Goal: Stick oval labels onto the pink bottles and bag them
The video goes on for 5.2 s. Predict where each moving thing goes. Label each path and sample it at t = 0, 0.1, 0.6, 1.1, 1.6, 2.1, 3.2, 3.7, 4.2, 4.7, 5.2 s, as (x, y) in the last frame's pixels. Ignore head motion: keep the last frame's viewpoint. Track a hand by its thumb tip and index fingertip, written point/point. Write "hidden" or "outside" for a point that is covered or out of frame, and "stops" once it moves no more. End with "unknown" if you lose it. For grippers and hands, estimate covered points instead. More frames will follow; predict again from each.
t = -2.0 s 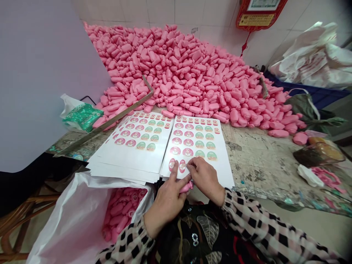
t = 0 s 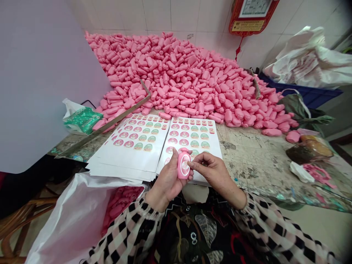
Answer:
pink plastic bottle: (183, 166) (184, 166) (186, 167) (185, 168) (185, 168) (183, 167) (185, 168) (183, 168) (172, 163) (174, 168) (170, 166)
pink oval label: (185, 166) (186, 166) (187, 168) (186, 169) (185, 168) (183, 168) (187, 169) (185, 169) (187, 165) (191, 157) (190, 159)
small thin metal tool: (191, 162) (192, 163) (194, 166) (193, 167) (193, 166) (193, 165) (191, 169) (188, 169) (192, 165) (195, 156) (195, 159)
left hand: (175, 149)/(191, 153) (176, 149)/(192, 153) (176, 151)/(195, 157) (180, 151)/(195, 159) (181, 151)/(195, 159) (179, 151)/(195, 158) (183, 155)/(188, 160) (177, 154)/(183, 155) (164, 150)/(171, 153) (188, 166)/(174, 160) (185, 166)/(171, 161)
right hand: (190, 163)/(194, 165) (191, 164)/(194, 166) (192, 166)/(195, 170) (192, 167)/(196, 171) (192, 167)/(195, 170) (194, 167)/(192, 169) (193, 168)/(195, 174) (190, 168)/(193, 175) (194, 166)/(194, 172) (197, 157)/(198, 162) (197, 161)/(197, 165)

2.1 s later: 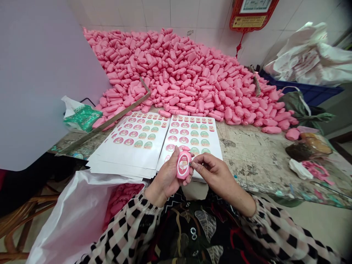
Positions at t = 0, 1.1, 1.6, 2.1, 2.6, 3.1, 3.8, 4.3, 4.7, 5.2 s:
pink plastic bottle: (183, 164) (185, 165) (183, 165) (172, 160) (174, 165) (170, 163) (180, 165) (182, 167) (177, 168) (182, 168)
pink oval label: (183, 165) (187, 166) (184, 166) (187, 162) (191, 154) (189, 156) (195, 170) (195, 173) (198, 162) (187, 168)
small thin metal tool: (193, 162) (191, 165) (188, 166) (192, 162) (195, 153) (194, 156) (198, 168) (194, 171) (204, 157) (194, 162)
left hand: (179, 148)/(195, 156) (183, 152)/(188, 157) (177, 151)/(183, 152) (164, 147)/(171, 150) (187, 163)/(174, 157) (185, 163)/(170, 158) (189, 171)/(184, 163) (187, 174)/(186, 165) (178, 154)/(181, 157) (172, 152)/(183, 156)
right hand: (193, 164)/(192, 166) (192, 165)/(195, 171) (190, 165)/(192, 171) (194, 162)/(194, 168) (197, 154)/(198, 159) (197, 158)/(197, 162) (202, 167)/(193, 166) (201, 169)/(199, 173) (198, 159)/(203, 165) (187, 167)/(194, 168)

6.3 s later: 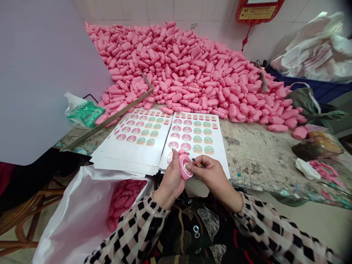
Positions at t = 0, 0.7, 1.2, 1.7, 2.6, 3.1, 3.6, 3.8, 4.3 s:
left hand: (174, 149)/(186, 153) (174, 149)/(187, 155) (177, 151)/(189, 155) (181, 150)/(190, 156) (173, 150)/(184, 154) stops

